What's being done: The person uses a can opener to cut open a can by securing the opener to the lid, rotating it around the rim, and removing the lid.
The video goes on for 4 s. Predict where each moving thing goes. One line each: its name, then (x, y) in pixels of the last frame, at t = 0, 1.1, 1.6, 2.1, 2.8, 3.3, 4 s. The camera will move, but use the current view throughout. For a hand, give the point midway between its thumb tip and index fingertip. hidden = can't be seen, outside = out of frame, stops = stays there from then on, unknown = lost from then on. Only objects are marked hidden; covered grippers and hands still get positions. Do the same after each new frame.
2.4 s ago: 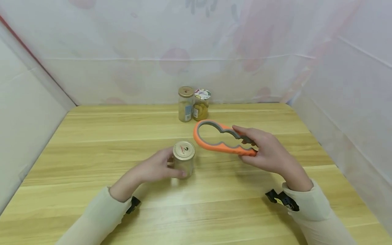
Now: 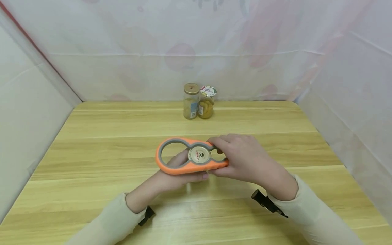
orange and gray jar opener: (196, 155) (196, 158) (196, 158) (196, 157) (205, 151) (211, 146) (212, 145)
tall glass jar: (197, 169) (197, 170) (195, 169) (195, 168) (195, 165) (187, 160) (170, 155)
gold metal jar lid: (199, 155) (199, 155) (199, 155) (199, 155) (209, 149) (214, 144) (215, 143)
left hand: (214, 161) (213, 161) (212, 162) (211, 163) (209, 162) (197, 164) (181, 155)
right hand: (211, 159) (211, 150) (207, 146) (204, 148) (218, 143) (223, 140) (225, 139)

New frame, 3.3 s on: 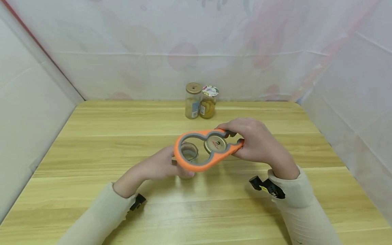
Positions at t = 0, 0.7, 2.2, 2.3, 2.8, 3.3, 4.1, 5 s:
orange and gray jar opener: (212, 146) (213, 145) (212, 147) (212, 147) (211, 147) (209, 149) (202, 156) (196, 160)
tall glass jar: (189, 160) (171, 155) (138, 140) (136, 140) (132, 138) stops
gold metal jar lid: (216, 144) (217, 143) (215, 145) (215, 145) (214, 145) (213, 146) (207, 154) (199, 159)
left hand: (198, 164) (182, 154) (144, 141) (142, 141) (138, 138) (107, 101) (204, 147) (204, 155)
right hand: (225, 140) (226, 139) (224, 142) (225, 141) (223, 141) (222, 143) (214, 147) (208, 149)

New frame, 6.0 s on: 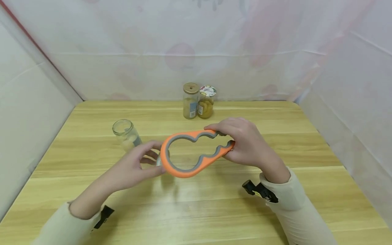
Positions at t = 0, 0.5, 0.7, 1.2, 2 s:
gold metal jar lid: (159, 161) (134, 170) (131, 173) (130, 175) hidden
left hand: (169, 161) (142, 172) (139, 176) (136, 177) (164, 168)

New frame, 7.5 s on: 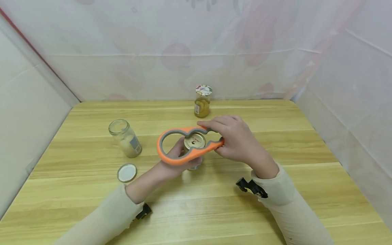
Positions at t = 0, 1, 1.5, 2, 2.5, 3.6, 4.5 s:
tall glass jar: hidden (193, 158) (194, 158) (196, 160) (198, 162) (195, 162) (185, 147)

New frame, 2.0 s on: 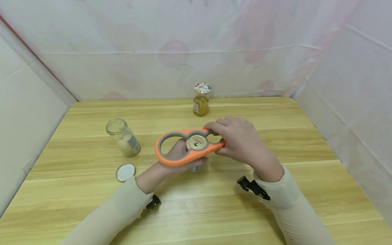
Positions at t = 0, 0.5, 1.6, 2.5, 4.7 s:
tall glass jar: (195, 159) (197, 162) (194, 162) (184, 147) (181, 134)
gold metal jar lid: (197, 143) (198, 145) (196, 145) (196, 145) (194, 166)
left hand: (212, 148) (216, 152) (202, 138) (195, 132) unknown

